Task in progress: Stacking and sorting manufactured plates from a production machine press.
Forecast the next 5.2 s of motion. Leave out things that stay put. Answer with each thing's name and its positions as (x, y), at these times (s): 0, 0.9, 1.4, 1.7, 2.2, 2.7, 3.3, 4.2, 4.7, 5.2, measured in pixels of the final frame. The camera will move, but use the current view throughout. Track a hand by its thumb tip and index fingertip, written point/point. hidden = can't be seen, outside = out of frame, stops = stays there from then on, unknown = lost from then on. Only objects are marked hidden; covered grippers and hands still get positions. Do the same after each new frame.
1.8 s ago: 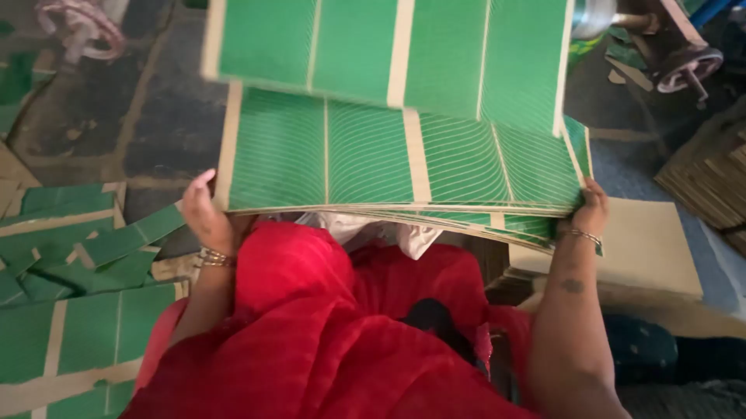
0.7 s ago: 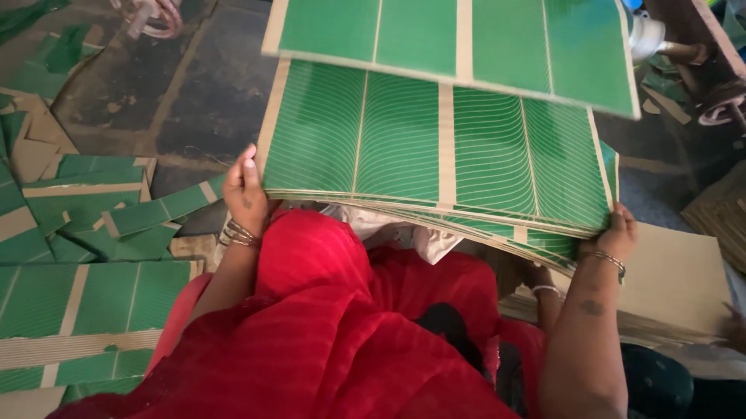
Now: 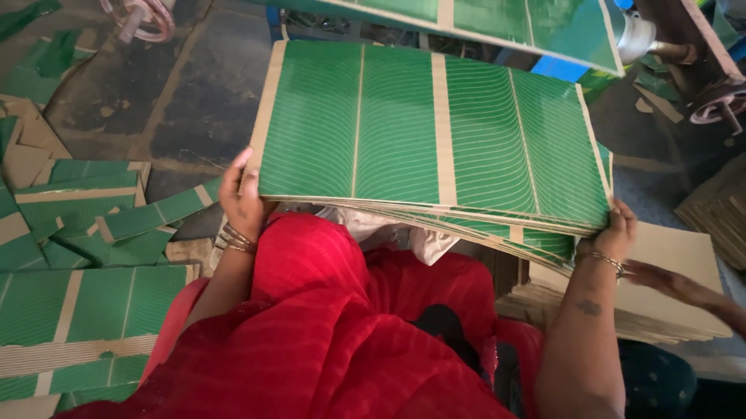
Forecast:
stack of green leaf-print sheets: (431, 134) (427, 142) (436, 150) (436, 150) (436, 150) (436, 150) (436, 150) (430, 134) (424, 165) (427, 134)
green laminated sheet with brown back: hidden hidden (489, 15) (454, 86) (479, 115) (462, 109) (457, 5) hidden hidden hidden
left hand: (252, 171)/(249, 151) (240, 167)/(234, 152) (253, 157)/(222, 142) (280, 84)/(229, 45) (323, 118)/(323, 84) (297, 14)/outside outside (285, 176)/(266, 142) (278, 162)/(255, 145) (272, 178)/(255, 155)
right hand: (616, 210)/(619, 200) (646, 179)/(643, 175) (649, 186)/(662, 188) (649, 123)/(641, 129) (657, 172)/(670, 160) (636, 152)/(638, 149) (698, 55)/(640, 56) (575, 192)/(602, 181) (606, 208)/(594, 208) (606, 214)/(596, 199)

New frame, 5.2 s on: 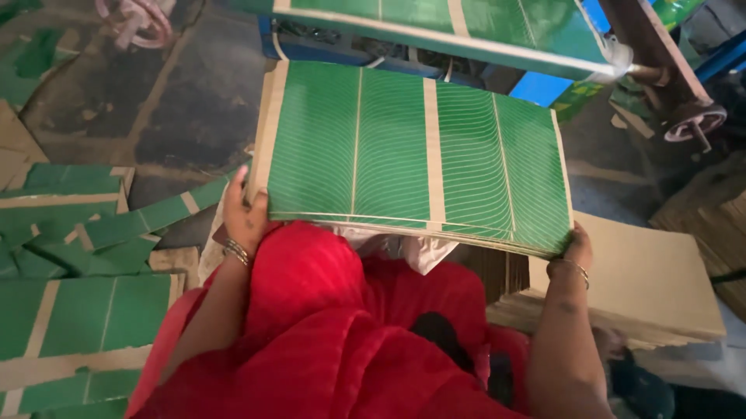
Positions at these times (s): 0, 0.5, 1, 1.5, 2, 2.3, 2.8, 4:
stack of green leaf-print sheets: (417, 157) (408, 186) (399, 165) (386, 173) (392, 145) (411, 148) (470, 201) (458, 145)
left hand: (261, 191)/(244, 168) (253, 189)/(236, 170) (260, 192)/(252, 169) (258, 191)/(256, 168) (251, 186)/(238, 161) (246, 192)/(242, 171) (220, 198)/(194, 165) (236, 198)/(223, 167)
right hand: (581, 229)/(572, 215) (591, 228)/(575, 231) (591, 225)/(587, 221) (456, 209)/(465, 191) (440, 216)/(458, 183) (428, 216)/(451, 189) (429, 219)/(460, 174) (434, 223)/(462, 178)

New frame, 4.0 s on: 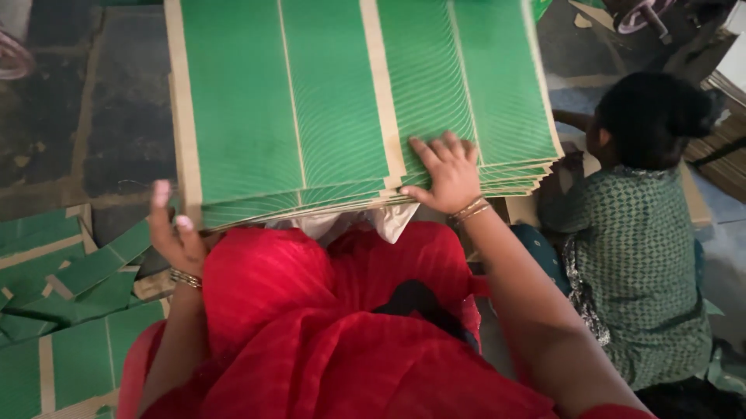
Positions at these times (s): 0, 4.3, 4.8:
stack of green leaf-print sheets: (361, 111) (434, 142) (420, 152)
right hand: (399, 191)/(417, 136) (535, 143)/(537, 137) (545, 137)/(535, 137)

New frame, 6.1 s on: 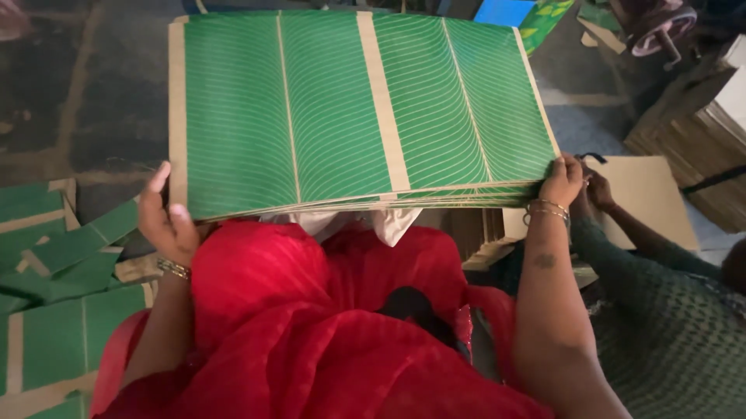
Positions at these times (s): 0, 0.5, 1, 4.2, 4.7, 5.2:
stack of green leaf-print sheets: (361, 111) (358, 116) (372, 173) (359, 119) (376, 160) (385, 123)
left hand: (178, 202)/(160, 167) (194, 192)/(180, 170) (186, 202)/(152, 171) unknown
right hand: (560, 159)/(559, 155) (554, 160)/(555, 157) (584, 163)/(576, 159) (549, 164)/(549, 157) (556, 163)/(553, 159) (558, 172)/(558, 162)

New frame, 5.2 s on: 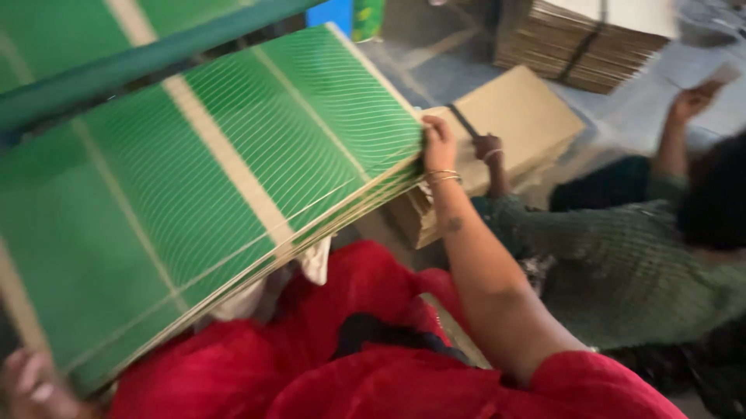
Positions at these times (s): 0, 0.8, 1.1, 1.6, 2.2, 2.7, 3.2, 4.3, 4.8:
stack of green leaf-print sheets: (210, 180) (254, 245) (254, 245) (254, 245) (232, 226) (202, 277) (159, 256) (185, 221) (161, 258)
glossy green leaf-print sheet: hidden (190, 92) (217, 108) (203, 110) hidden hidden hidden hidden hidden
left hand: (49, 364)/(25, 346) outside (2, 188)/outside outside (62, 311)/(7, 302) (162, 388)/(114, 327) (114, 356)/(64, 335) (54, 372)/(41, 339) outside
right hand: (428, 128)/(424, 120) (442, 35)/(431, 48) (410, 28)/(412, 38) (413, 42)/(418, 29) (425, 121)/(440, 121) (375, 233)/(351, 189) (357, 226)/(347, 171) (432, 118)/(431, 117) (301, 241)/(284, 194)

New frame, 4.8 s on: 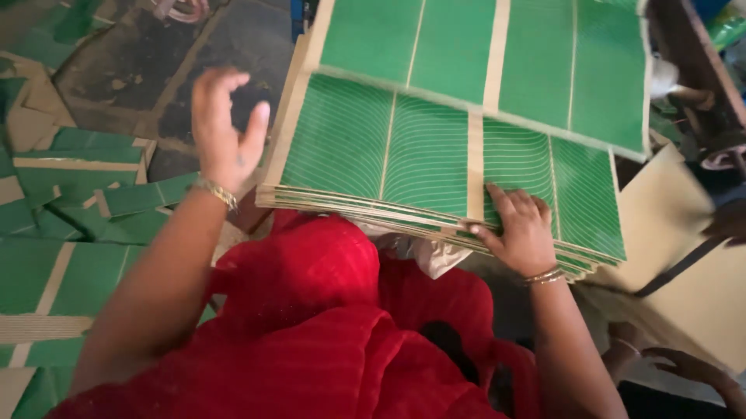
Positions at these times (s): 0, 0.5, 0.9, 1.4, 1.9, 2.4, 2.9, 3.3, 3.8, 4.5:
stack of green leaf-print sheets: (455, 157) (461, 126) (481, 123) (473, 125) (475, 151) (489, 143) (465, 176) (451, 198) (465, 140) (461, 196)
glossy green leaf-print sheet: hidden (581, 19) (505, 53) hidden hidden hidden hidden hidden hidden hidden
green leaf-print sheet: hidden hidden hidden hidden hidden (499, 23) (473, 72) (476, 123) (462, 135) hidden
left hand: (262, 107)/(240, 78) (315, 13)/outside (354, 12)/outside (349, 4)/outside outside (289, 146)/(302, 118) (316, 51)/(288, 11) (295, 61)/(302, 24) (295, 172)/(283, 123) (303, 182)/(269, 128)
right hand: (474, 225)/(495, 184) (473, 229)/(502, 180) (471, 232)/(498, 182) (475, 226)/(501, 182) (475, 229)/(501, 186) (492, 244)/(532, 189) (494, 245)/(507, 202) (501, 241)/(527, 190) (473, 249)/(503, 189) (479, 241)/(520, 189)

